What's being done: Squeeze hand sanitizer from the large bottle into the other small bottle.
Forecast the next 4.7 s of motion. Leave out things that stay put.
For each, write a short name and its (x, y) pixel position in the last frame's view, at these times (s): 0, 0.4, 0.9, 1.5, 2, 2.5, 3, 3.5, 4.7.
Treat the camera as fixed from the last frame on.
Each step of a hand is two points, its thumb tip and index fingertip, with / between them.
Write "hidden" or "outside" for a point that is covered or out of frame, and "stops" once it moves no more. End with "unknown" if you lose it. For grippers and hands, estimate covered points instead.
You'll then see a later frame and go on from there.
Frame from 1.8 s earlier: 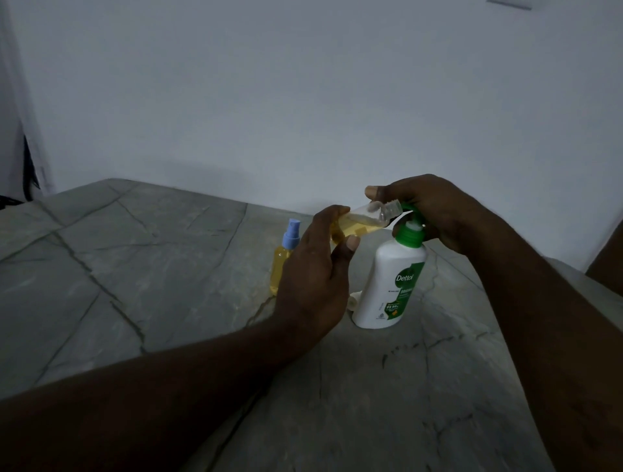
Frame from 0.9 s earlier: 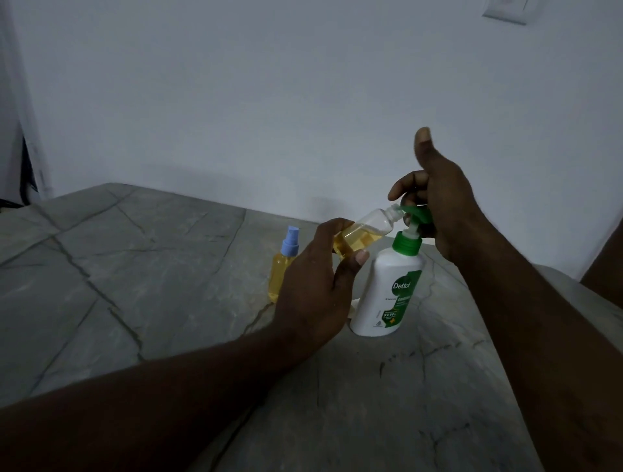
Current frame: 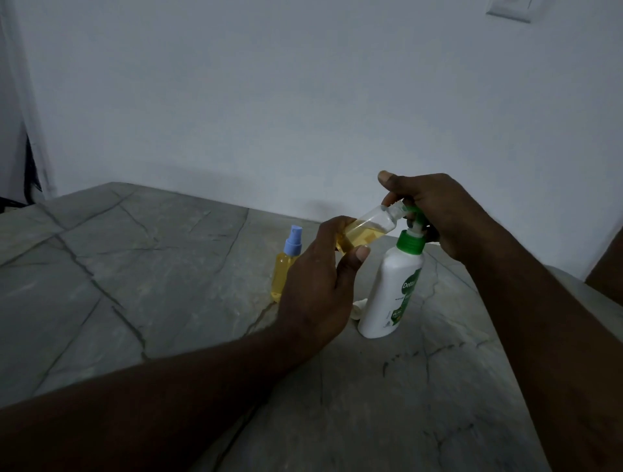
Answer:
left hand: (362, 242)/(351, 222) (359, 242)/(347, 222) (357, 241)/(345, 220) (375, 253)/(360, 233) (370, 248)/(354, 224) stops
right hand: (380, 172)/(384, 205) (370, 191)/(372, 215) (371, 194)/(374, 212) (376, 185)/(375, 215) (375, 187)/(374, 213) (380, 183)/(375, 214) stops

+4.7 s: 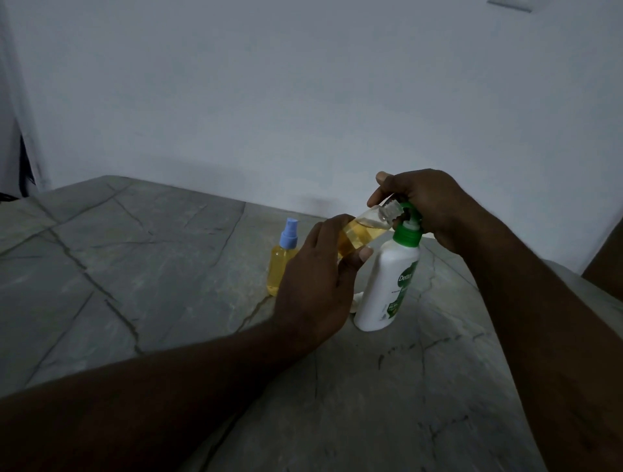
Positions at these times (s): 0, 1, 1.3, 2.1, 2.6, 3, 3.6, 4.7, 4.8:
right hand: (377, 177)/(371, 205) (376, 187)/(368, 206) (369, 192)/(367, 212) (376, 185)/(370, 206) (376, 190)/(367, 206) (372, 191)/(369, 212) (374, 192)/(368, 211) (377, 194)/(366, 207) (381, 192)/(370, 203)

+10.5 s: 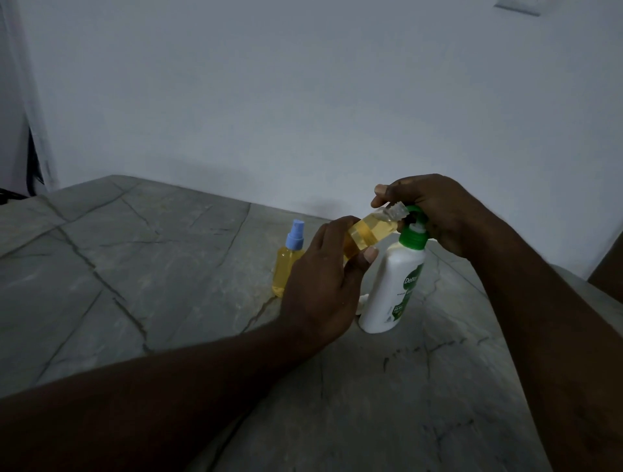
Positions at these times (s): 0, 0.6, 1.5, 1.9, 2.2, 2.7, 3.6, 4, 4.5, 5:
left hand: (370, 242)/(358, 226) (370, 242)/(358, 227) (370, 243)/(358, 227) (370, 244)/(358, 228) (371, 243)/(359, 229) (371, 244)/(359, 230) (372, 244)/(360, 231) (373, 246)/(362, 233) (373, 246)/(362, 237) (378, 251)/(369, 239)

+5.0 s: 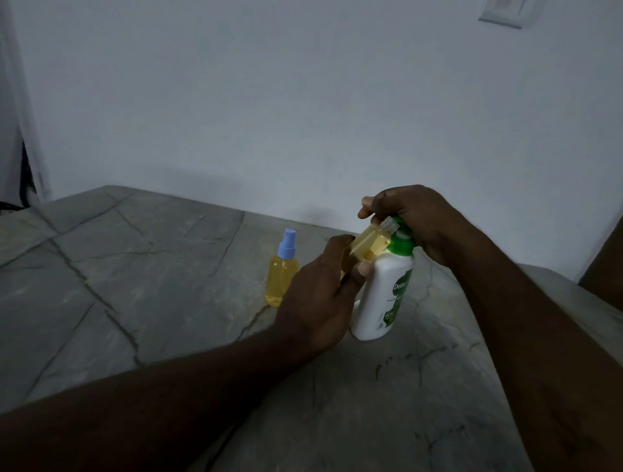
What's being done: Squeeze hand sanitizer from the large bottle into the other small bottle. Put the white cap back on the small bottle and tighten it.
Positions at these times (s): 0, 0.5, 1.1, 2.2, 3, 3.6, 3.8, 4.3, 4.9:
small clear bottle of yellow liquid: (366, 247) (364, 245) (363, 250) (363, 249) (359, 253) (345, 263) (334, 274) (322, 302) (333, 314)
white Dettol bottle with green pump: (385, 290) (383, 290) (384, 290) (385, 290) (389, 289) (402, 284) (402, 285) (410, 289) (410, 289)
white spray cap: (353, 310) (353, 310) (353, 310) (353, 310) (353, 310) (353, 310) (353, 310) (357, 323) (353, 345)
left hand: (368, 259)/(359, 247) (366, 256)/(356, 251) (369, 261)/(359, 249) (367, 258)/(360, 250) (374, 262)/(355, 249) (355, 269)/(348, 270) (345, 284)/(336, 277) (340, 319)/(323, 299) (346, 331)/(332, 318)
right hand: (363, 200)/(360, 215) (365, 198)/(360, 215) (360, 205)/(356, 220) (369, 189)/(364, 214) (435, 221)/(407, 237) (403, 302)/(427, 261) (411, 291)/(448, 264) (358, 354)/(349, 302) (358, 344)/(346, 321)

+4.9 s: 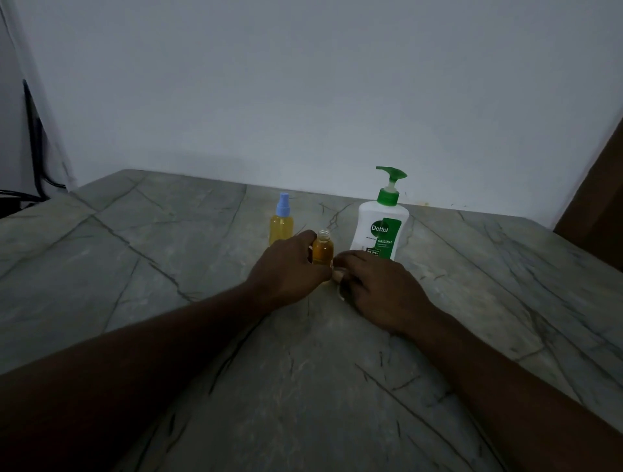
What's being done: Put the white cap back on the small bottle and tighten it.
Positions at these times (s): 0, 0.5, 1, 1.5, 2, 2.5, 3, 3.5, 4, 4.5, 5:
small clear bottle of yellow liquid: (322, 255) (328, 257) (334, 260) (337, 263) (343, 269) stops
white spray cap: (338, 275) (352, 262) (410, 201) (400, 207) (354, 238) stops
left hand: (333, 267)/(322, 259) (337, 271)/(328, 256) (346, 274)/(337, 259) (349, 276)/(340, 260) (354, 282)/(348, 258) (348, 277)/(347, 257) (357, 283)/(347, 256) (358, 287)/(344, 255) (355, 282)/(345, 257) (357, 284)/(347, 251) (355, 285)/(352, 258)
right hand: (342, 275)/(334, 262) (350, 268)/(349, 249) (407, 205)/(417, 191) (397, 211)/(406, 195) (356, 242)/(351, 221) (356, 242)/(351, 220) (358, 244)/(354, 220) (349, 245)/(357, 226) (348, 245)/(358, 230) (347, 245)/(360, 234) (349, 245)/(357, 236)

